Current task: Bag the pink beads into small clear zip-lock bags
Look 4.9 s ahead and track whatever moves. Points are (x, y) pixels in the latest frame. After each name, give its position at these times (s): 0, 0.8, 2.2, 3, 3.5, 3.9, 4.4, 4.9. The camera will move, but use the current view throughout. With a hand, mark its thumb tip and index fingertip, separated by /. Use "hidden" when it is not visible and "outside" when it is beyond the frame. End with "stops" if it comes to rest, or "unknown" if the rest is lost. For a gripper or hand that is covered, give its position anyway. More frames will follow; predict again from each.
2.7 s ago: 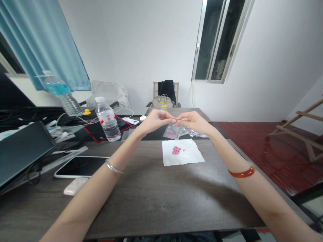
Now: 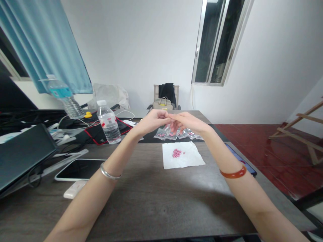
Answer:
small clear zip-lock bag: (171, 124) (169, 123) (175, 125) (176, 120) (175, 121) (170, 115) (173, 111) (170, 116)
left hand: (174, 120)/(170, 125) (173, 117)/(168, 122) (172, 122)/(171, 125) (175, 118)/(174, 121) (172, 119)/(172, 120) (165, 110)/(165, 114) (171, 116)/(170, 114) (176, 123)/(175, 109)
right hand: (166, 115)/(170, 128) (170, 121)/(166, 126) (178, 123)/(178, 128) (179, 117)/(177, 124) (177, 117)/(176, 121) (175, 116)/(175, 118) (176, 117)/(175, 113) (178, 118)/(173, 117)

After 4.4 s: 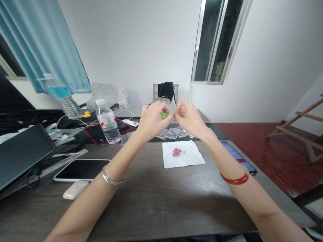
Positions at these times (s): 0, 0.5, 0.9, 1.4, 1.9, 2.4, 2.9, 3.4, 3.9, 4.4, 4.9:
small clear zip-lock bag: (173, 110) (170, 115) (174, 123) (169, 117) (168, 124) (171, 128) (171, 132) (171, 129) (168, 123) (169, 124) (171, 131)
left hand: (171, 115)/(170, 113) (176, 121)/(175, 108) (184, 130)/(181, 120) (179, 121)/(173, 118) (177, 120)/(176, 115) (174, 117)/(179, 117) (178, 130)/(180, 125) (176, 120)/(179, 120) (172, 110)/(175, 114) (175, 116)/(177, 117) (178, 125)/(179, 122)
right hand: (176, 116)/(175, 112) (178, 116)/(173, 116) (176, 123)/(180, 128) (179, 110)/(179, 117) (185, 155)/(184, 151) (186, 152)/(183, 151) (182, 117)/(180, 114) (182, 110)/(181, 111) (179, 156)/(177, 151) (184, 150)/(180, 150) (182, 117)/(180, 115)

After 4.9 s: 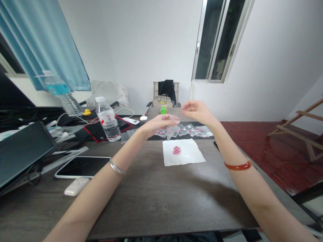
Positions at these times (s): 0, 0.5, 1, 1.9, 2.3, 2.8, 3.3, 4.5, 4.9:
right hand: (182, 114)/(181, 112) (183, 116)/(181, 116) (179, 147)/(175, 148) (186, 123)/(182, 119) (176, 119)/(175, 115) (181, 118)/(180, 118) (177, 147)/(175, 147) (182, 113)/(182, 113) (184, 150)/(181, 149)

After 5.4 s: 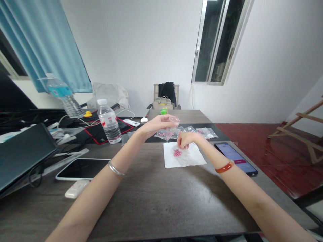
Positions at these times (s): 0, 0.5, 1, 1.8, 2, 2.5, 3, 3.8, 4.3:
left hand: (178, 125)/(179, 121) (179, 128)/(180, 123) (179, 128)/(181, 124) (175, 122)/(178, 113) (175, 117)/(179, 115) (176, 117)/(180, 117) (176, 118)/(180, 117) (178, 128)/(182, 122) (177, 121)/(182, 119)
right hand: (183, 149)/(180, 149) (186, 124)/(183, 120) (180, 116)/(179, 114) (180, 149)/(175, 149) (179, 150)/(175, 151) (180, 146)/(177, 148) (182, 144)/(176, 143) (174, 121)/(175, 117) (185, 112)/(185, 111)

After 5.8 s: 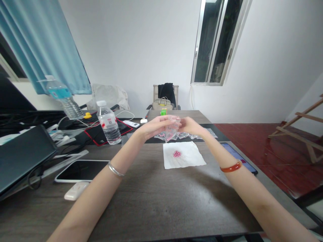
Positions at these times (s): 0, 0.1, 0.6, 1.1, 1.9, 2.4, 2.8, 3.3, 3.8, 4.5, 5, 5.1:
small clear zip-lock bag: (171, 130) (171, 130) (172, 131) (172, 129) (173, 128) (170, 119) (172, 121) (174, 155) (177, 164) stops
left hand: (176, 122)/(180, 120) (176, 122)/(181, 120) (177, 126)/(180, 122) (172, 120)/(178, 120) (171, 115)/(180, 119) (170, 112)/(167, 113) (175, 119)/(173, 120) (176, 151)/(172, 153) (179, 155)/(177, 159) (171, 151)/(170, 156) (170, 153)/(171, 160) (171, 154)/(172, 160)
right hand: (178, 132)/(176, 130) (179, 124)/(179, 121) (174, 120)/(174, 118) (176, 118)/(172, 116) (173, 117)/(173, 120) (177, 116)/(178, 120) (178, 118)/(179, 120) (182, 147)/(182, 152) (182, 150)/(184, 156) (183, 153)/(185, 159) (183, 154)/(184, 159) (181, 156)/(183, 160)

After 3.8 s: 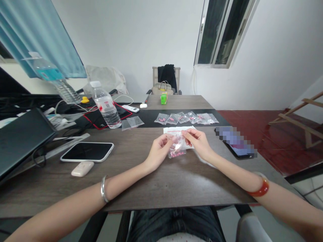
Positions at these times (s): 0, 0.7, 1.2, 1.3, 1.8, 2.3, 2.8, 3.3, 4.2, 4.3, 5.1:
small clear zip-lock bag: (177, 146) (174, 147) (176, 147) (175, 145) (177, 150) (177, 156) (176, 156) (175, 161) (175, 156) stops
left hand: (178, 138)/(177, 141) (171, 134)/(170, 139) (170, 135)/(171, 142) (171, 136)/(172, 142) (176, 139)/(175, 145) (178, 143)/(177, 149) (178, 143)/(176, 150) (180, 143)/(174, 153) (177, 140)/(172, 153) (176, 139)/(171, 153) (174, 137)/(170, 147)
right hand: (182, 132)/(184, 139) (183, 136)/(184, 141) (183, 137)/(184, 141) (181, 139)/(182, 142) (179, 142)/(181, 147) (178, 145)/(180, 152) (178, 146)/(180, 153) (176, 151)/(190, 158) (176, 149)/(193, 158) (177, 149)/(193, 158) (179, 145)/(193, 158)

